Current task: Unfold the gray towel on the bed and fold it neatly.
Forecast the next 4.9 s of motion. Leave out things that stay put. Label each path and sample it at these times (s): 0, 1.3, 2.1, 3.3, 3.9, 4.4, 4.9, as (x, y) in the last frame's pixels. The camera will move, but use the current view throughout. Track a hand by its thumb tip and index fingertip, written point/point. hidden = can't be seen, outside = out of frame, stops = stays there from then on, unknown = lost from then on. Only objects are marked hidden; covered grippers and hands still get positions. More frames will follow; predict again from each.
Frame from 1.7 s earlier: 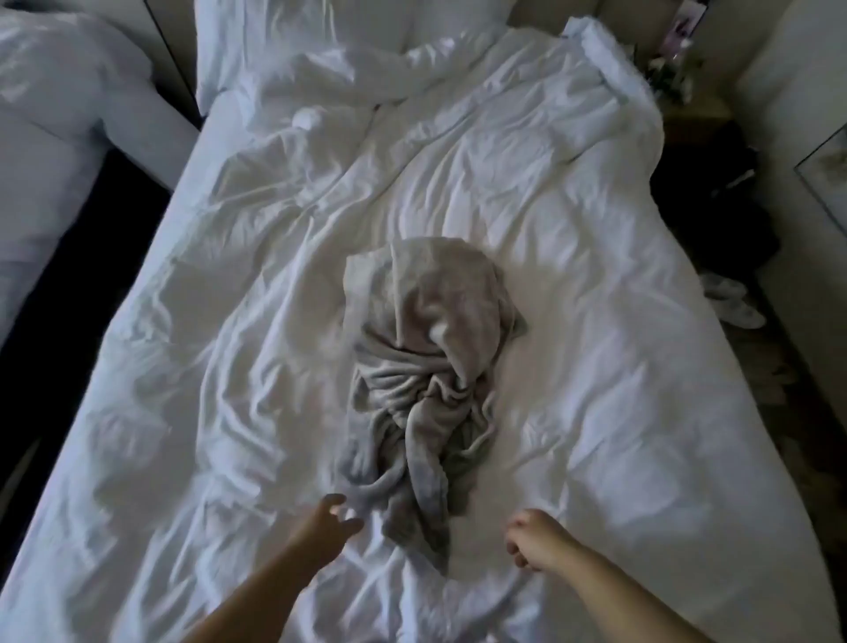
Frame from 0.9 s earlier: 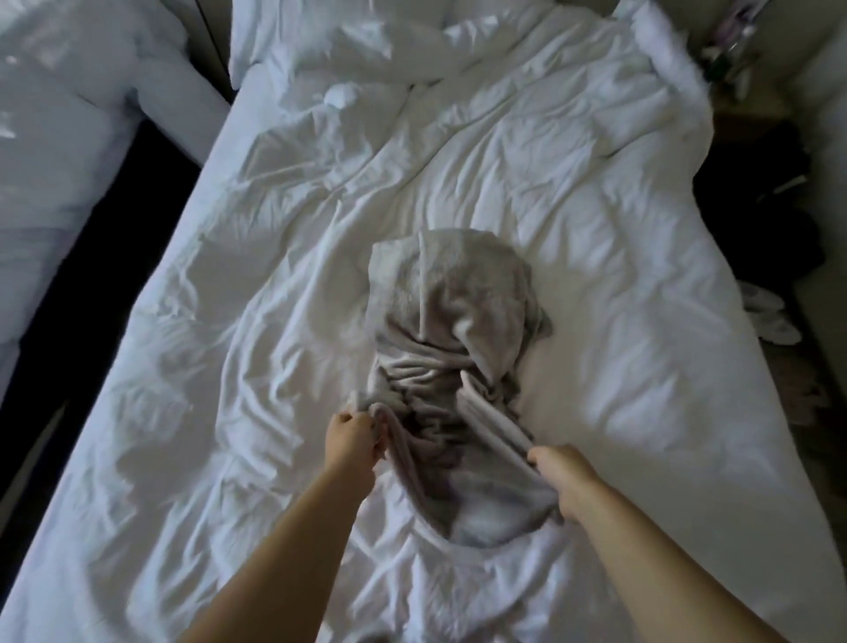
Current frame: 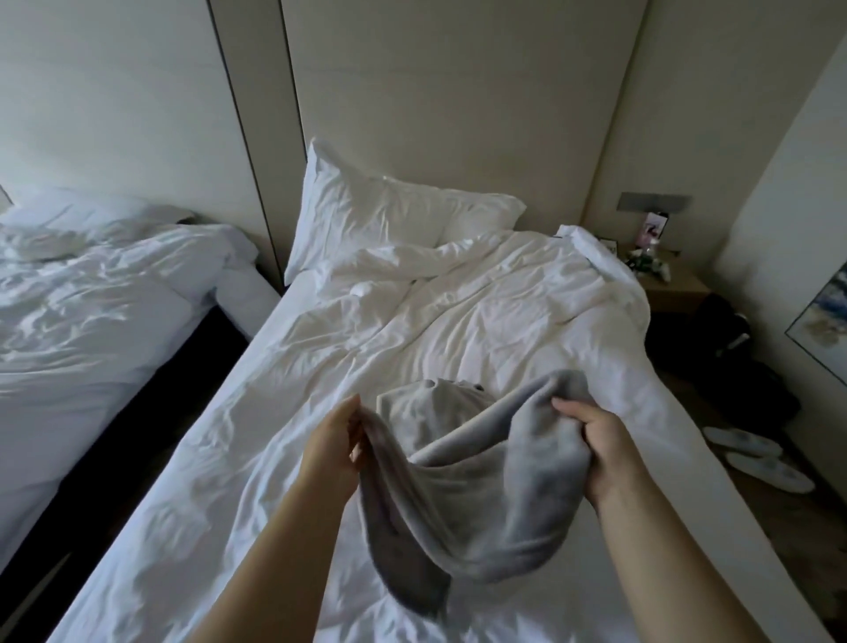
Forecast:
gray towel: (470, 477) (478, 527) (449, 510) (482, 254) (501, 260) (411, 417) (426, 473)
left hand: (364, 400)/(359, 409) (347, 596)/(352, 583) (399, 520)/(401, 482) (375, 95)/(395, 53) (272, 1)/(325, 2) (342, 248)/(385, 235) (383, 506)/(349, 498)
right hand: (548, 404)/(529, 399) (606, 613)/(606, 610) (473, 519)/(486, 472) (565, 95)/(594, 56) (761, 30)/outside (414, 308)/(426, 329) (416, 369)/(427, 395)

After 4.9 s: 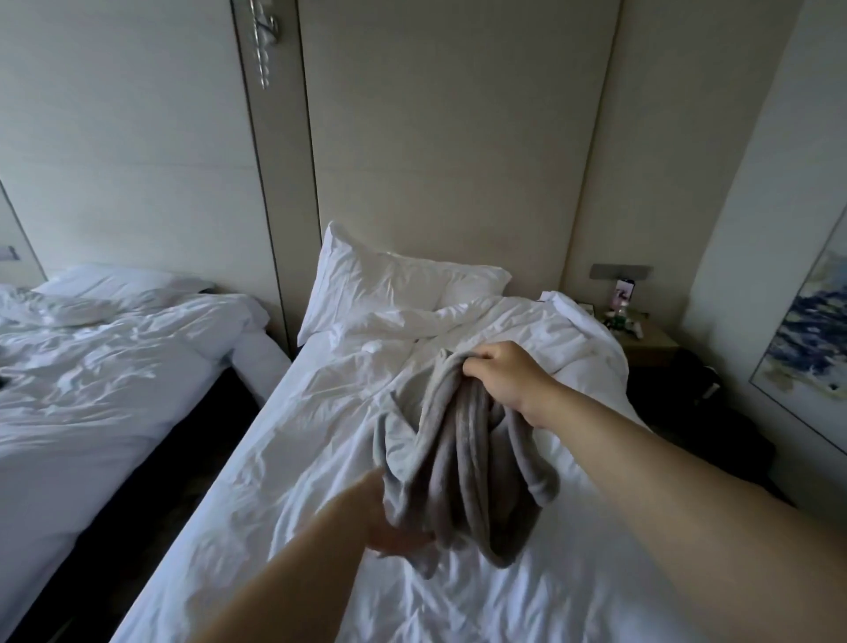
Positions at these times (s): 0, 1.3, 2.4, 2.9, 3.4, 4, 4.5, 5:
gray towel: (461, 457) (472, 430) (461, 526) (461, 538) (498, 177) (493, 384) (487, 467) (482, 462)
left hand: (436, 471)/(405, 478) (468, 427)/(478, 404) (433, 564)/(426, 549) (431, 618)/(418, 631) (385, 56)/(383, 79) (385, 304)/(371, 297) (413, 482)/(423, 447) (416, 432)/(430, 464)
right hand: (462, 365)/(469, 381) (500, 425)/(494, 427) (493, 574)/(499, 559) outside (668, 73)/(680, 56) (626, 346)/(619, 348) (561, 516)/(569, 505) (548, 491)/(540, 474)

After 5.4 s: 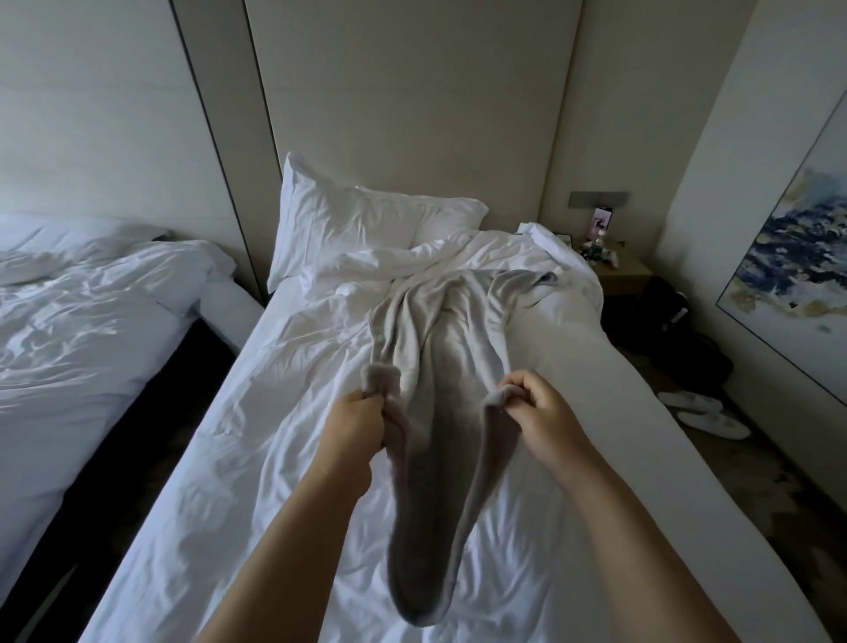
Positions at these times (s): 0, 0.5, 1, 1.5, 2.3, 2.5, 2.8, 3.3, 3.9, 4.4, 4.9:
gray towel: (443, 391) (450, 363) (444, 344) (446, 330) (437, 376) (444, 374) (447, 353) (438, 492) (442, 452) (446, 475) (487, 17)
left hand: (373, 395)/(391, 401) (426, 375)/(437, 380) (423, 389)/(460, 404) (442, 367)/(456, 393) (248, 380)/(252, 387) (252, 354)/(254, 355) (262, 414)/(280, 426) outside (348, 532)/(339, 545) outside outside
right hand: (498, 398)/(498, 400) (467, 377)/(473, 395) (421, 375)/(435, 380) (442, 372)/(445, 349) (578, 482)/(577, 490) (622, 398)/(621, 394) (611, 439)/(598, 417) outside (567, 550)/(569, 564) outside outside

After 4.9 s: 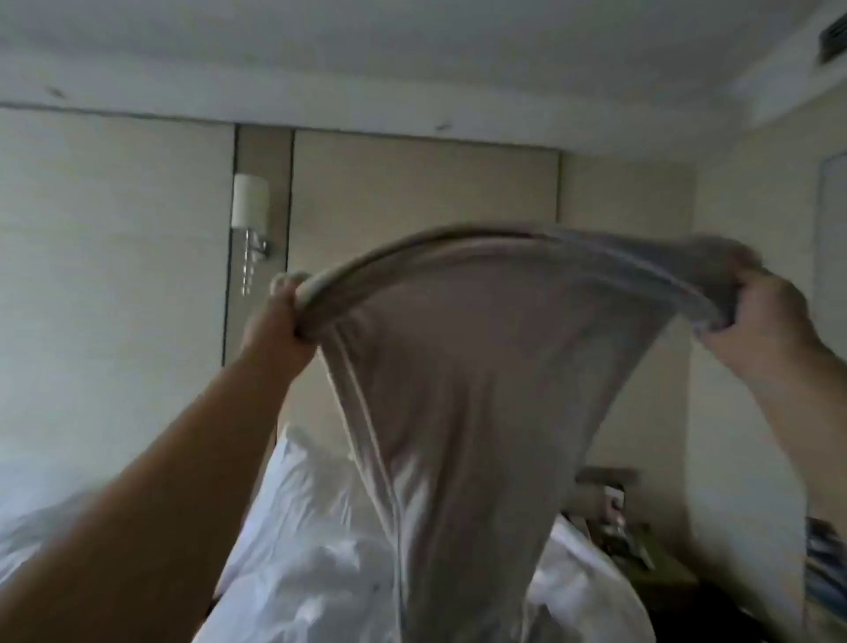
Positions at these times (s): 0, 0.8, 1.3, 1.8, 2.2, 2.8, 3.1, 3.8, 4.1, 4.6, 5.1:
gray towel: (483, 411) outside outside outside outside outside hidden hidden hidden outside outside
left hand: (306, 275)/(322, 277) outside outside outside unknown
right hand: (688, 265)/(679, 257) outside outside outside unknown

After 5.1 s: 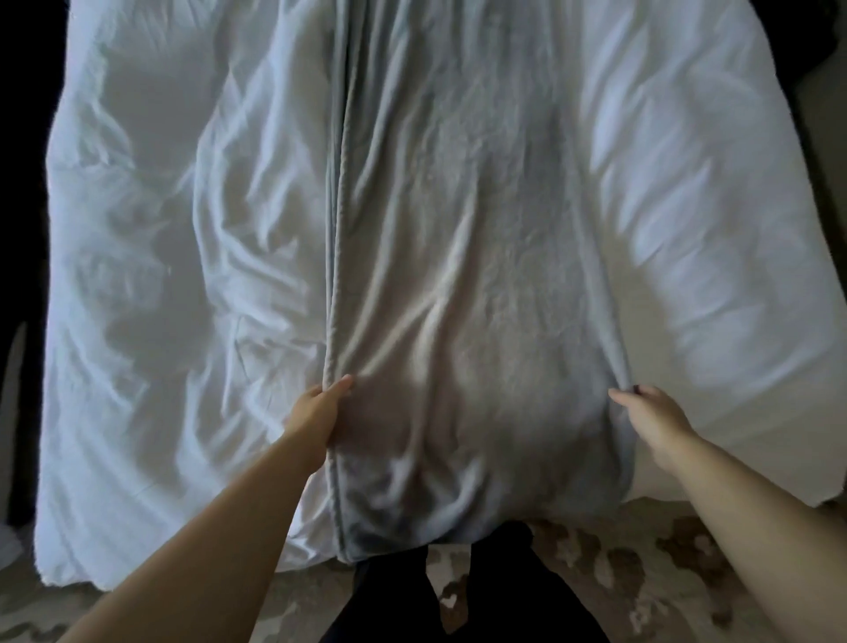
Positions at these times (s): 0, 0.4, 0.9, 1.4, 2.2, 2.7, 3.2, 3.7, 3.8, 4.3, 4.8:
gray towel: (470, 272) (468, 214) (468, 207) (544, 168) (617, 243) (614, 233) outside outside outside outside (528, 218)
left hand: (353, 379)/(354, 387) (352, 325)/(354, 337) (341, 222)/(350, 231) (302, 130)/(335, 179) (292, 43)/(283, 69) (290, 17)/(307, 88) outside unknown
right hand: (608, 390)/(614, 399) (606, 311)/(594, 321) (568, 195)/(555, 204) (804, 79)/(754, 110) outside outside unknown

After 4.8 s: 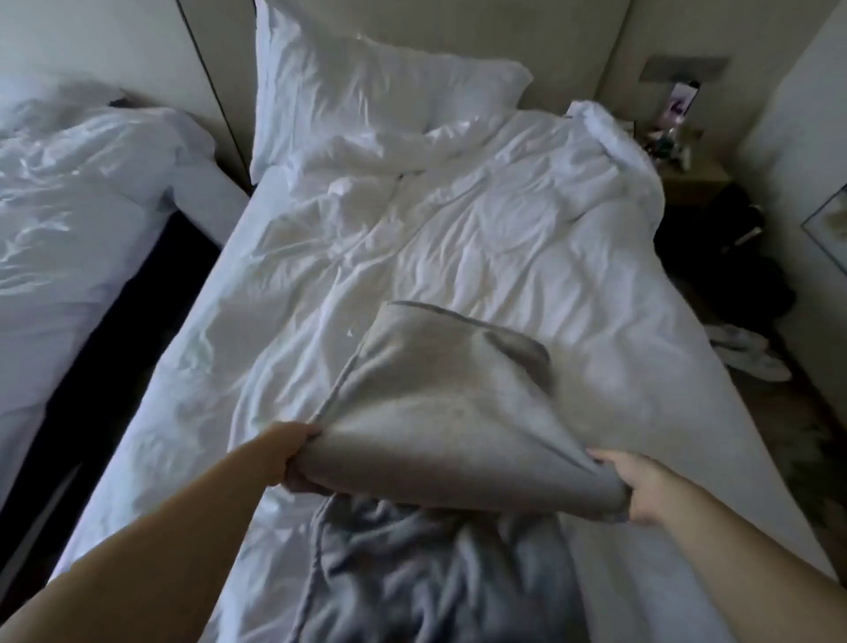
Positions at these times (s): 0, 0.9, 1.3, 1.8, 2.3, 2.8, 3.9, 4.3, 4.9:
gray towel: (443, 464) (464, 267) (477, 295) (472, 343) (471, 397) (477, 382) (460, 467) (452, 615) outside
left hand: (325, 436)/(315, 444) (382, 178)/(390, 172) (384, 217)/(374, 234) (389, 368)/(389, 384) (367, 507)/(360, 522) (371, 307)/(367, 330) (290, 611)/(280, 625) outside outside
right hand: (581, 455)/(580, 473) (579, 176)/(573, 177) (562, 206)/(550, 218) (550, 393)/(533, 409) (551, 528)/(538, 531) (603, 309)/(593, 318) outside outside outside

